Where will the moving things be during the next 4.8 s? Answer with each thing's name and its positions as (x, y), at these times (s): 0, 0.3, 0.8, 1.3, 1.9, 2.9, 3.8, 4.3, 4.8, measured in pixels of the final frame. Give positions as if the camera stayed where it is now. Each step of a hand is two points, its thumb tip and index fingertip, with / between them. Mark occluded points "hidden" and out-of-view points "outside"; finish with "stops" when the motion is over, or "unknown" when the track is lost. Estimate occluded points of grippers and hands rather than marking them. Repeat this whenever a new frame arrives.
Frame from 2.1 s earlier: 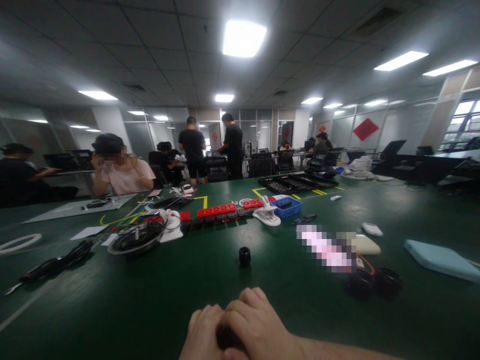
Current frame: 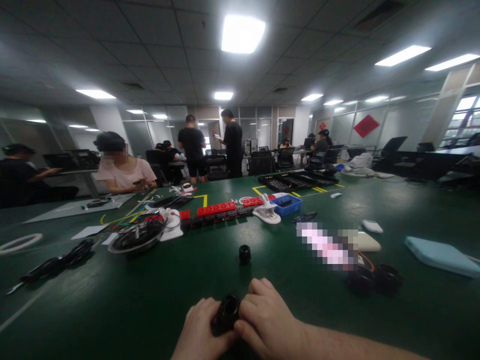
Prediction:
black cylindrical assembly: (226, 315) (226, 316) (227, 318) (231, 322) (230, 325) (222, 327) (229, 321) (230, 319) (230, 313)
left hand: (236, 326)/(226, 324) (239, 328)/(227, 325) (237, 332)/(229, 327) (229, 338)/(228, 331) (227, 332)/(230, 333) (226, 332)/(231, 324) (233, 333)/(232, 308) (244, 342)/(231, 324) (243, 334)/(230, 312)
right hand: (238, 325)/(246, 324) (237, 319)/(247, 315) (233, 321)/(242, 312) (227, 340)/(239, 315) (237, 341)/(231, 314) (213, 356)/(231, 347) (228, 344)/(225, 311) (229, 335)/(231, 313) (234, 328)/(225, 303)

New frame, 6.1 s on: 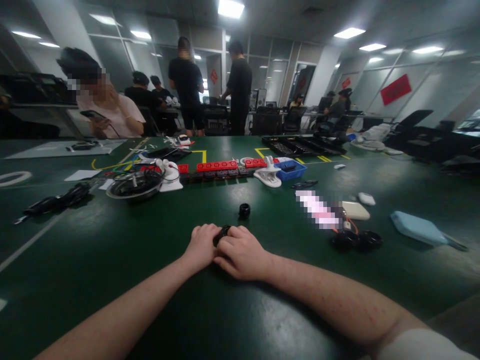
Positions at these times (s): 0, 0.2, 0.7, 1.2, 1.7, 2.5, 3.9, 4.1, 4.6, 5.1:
black cylindrical assembly: (221, 236) (221, 235) (221, 236) (221, 235) (224, 238) (225, 244) (220, 248) (219, 244) (222, 238) (221, 234)
left hand: (221, 240)/(223, 239) (221, 241)/(223, 239) (225, 242)/(222, 239) (229, 244)/(223, 240) (230, 246)/(224, 240) (227, 251)/(227, 244) (226, 243)/(225, 245) (224, 242)/(226, 245) (220, 241)/(222, 244) (224, 239)/(222, 239)
right hand: (216, 261)/(223, 254) (217, 259)/(224, 255) (223, 244)/(230, 240) (225, 236)/(230, 225) (224, 238)/(227, 230) (223, 245)/(222, 232) (215, 257)/(222, 249) (216, 263)/(222, 254) (219, 262)/(224, 257) (222, 252)/(227, 245)

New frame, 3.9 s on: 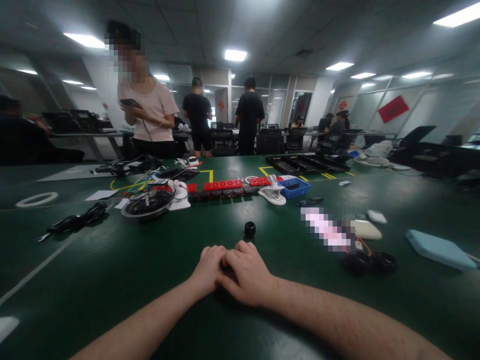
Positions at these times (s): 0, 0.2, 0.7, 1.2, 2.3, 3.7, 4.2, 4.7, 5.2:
black cylindrical assembly: (226, 268) (224, 264) (227, 258) (226, 254) (229, 257) (230, 268) (227, 271) (225, 269) (227, 257)
left hand: (231, 264)/(230, 266) (229, 263)/(231, 265) (226, 261)/(227, 264) (229, 259)/(227, 259) (230, 266)/(227, 264) (233, 275)/(236, 271) (231, 272)/(233, 269) (233, 268)/(234, 272) (225, 260)/(230, 262)
right hand: (220, 278)/(227, 269) (221, 284)/(227, 275) (225, 284)/(229, 278) (227, 273)/(232, 265) (230, 264)/(232, 240) (231, 275)/(230, 262) (223, 286)/(225, 267) (224, 289)/(228, 275) (224, 287)/(228, 279)

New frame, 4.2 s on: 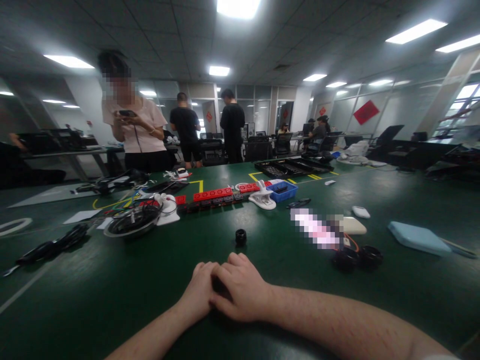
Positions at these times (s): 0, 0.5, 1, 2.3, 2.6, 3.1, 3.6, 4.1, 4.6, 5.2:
black cylindrical assembly: (217, 284) (216, 282) (217, 269) (217, 265) (218, 266) (220, 269) (222, 275) (219, 280) (217, 279) (218, 269)
left hand: (223, 285)/(225, 281) (224, 280)/(226, 284) (216, 272)/(221, 274) (218, 273)/(217, 271) (222, 274)/(219, 273) (222, 278)/(221, 277) (221, 285)/(225, 280) (220, 284)/(224, 279) (220, 279)/(224, 282) (217, 275)/(224, 275)
right hand: (213, 300)/(215, 279) (215, 303)/(218, 288) (215, 302)/(218, 292) (220, 277)/(221, 256) (221, 273)/(224, 251) (220, 274)/(223, 257) (218, 284)/(222, 270) (215, 292)/(218, 277) (215, 300)/(221, 290) (215, 298)/(221, 290)

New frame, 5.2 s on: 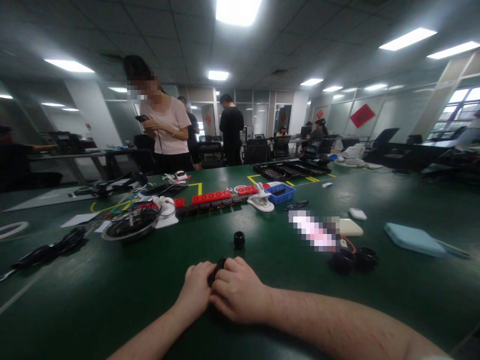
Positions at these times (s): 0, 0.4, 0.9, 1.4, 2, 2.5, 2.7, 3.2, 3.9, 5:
black cylindrical assembly: (216, 272) (215, 269) (215, 268) (214, 267) (215, 267) (216, 270) (218, 271) (219, 276) (220, 281) (215, 287)
left hand: (215, 277)/(222, 277) (213, 275)/(218, 276) (213, 277)/(217, 273) (217, 275)/(217, 275) (222, 275)/(216, 274) (225, 277)/(219, 276) (226, 278)/(220, 279) (229, 284)/(222, 282) (222, 287)/(225, 282) (222, 281)/(223, 282)
right hand: (213, 301)/(218, 292) (215, 293)/(221, 290) (218, 286)/(222, 284) (222, 278)/(226, 277) (219, 270)/(229, 267) (219, 270)/(230, 265) (218, 271)/(230, 266) (217, 272)/(228, 267) (211, 292)/(217, 272) (205, 316)/(213, 289)

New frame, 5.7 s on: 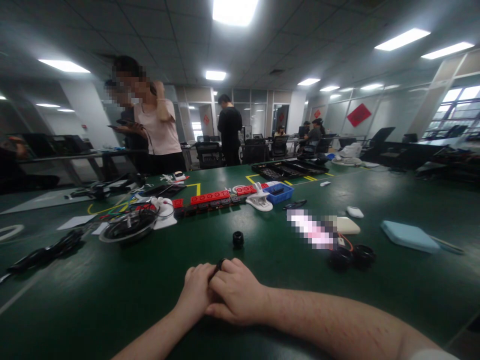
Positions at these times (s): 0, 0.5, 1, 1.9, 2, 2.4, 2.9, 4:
black cylindrical assembly: (216, 272) (215, 269) (214, 268) (213, 268) (213, 268) (217, 274) (219, 282) (215, 285)
left hand: (217, 278)/(220, 280) (216, 277)/(217, 276) (216, 275)/(216, 274) (222, 274)/(216, 273) (222, 275)/(217, 273) (226, 280)/(220, 280) (230, 288)/(224, 286) (221, 283)/(223, 286)
right hand: (205, 315)/(217, 292) (208, 304)/(218, 288) (212, 289)/(222, 281) (220, 269)/(230, 273) (220, 268)/(230, 271) (219, 268)/(230, 265) (215, 274)/(226, 270) (204, 301)/(216, 284)

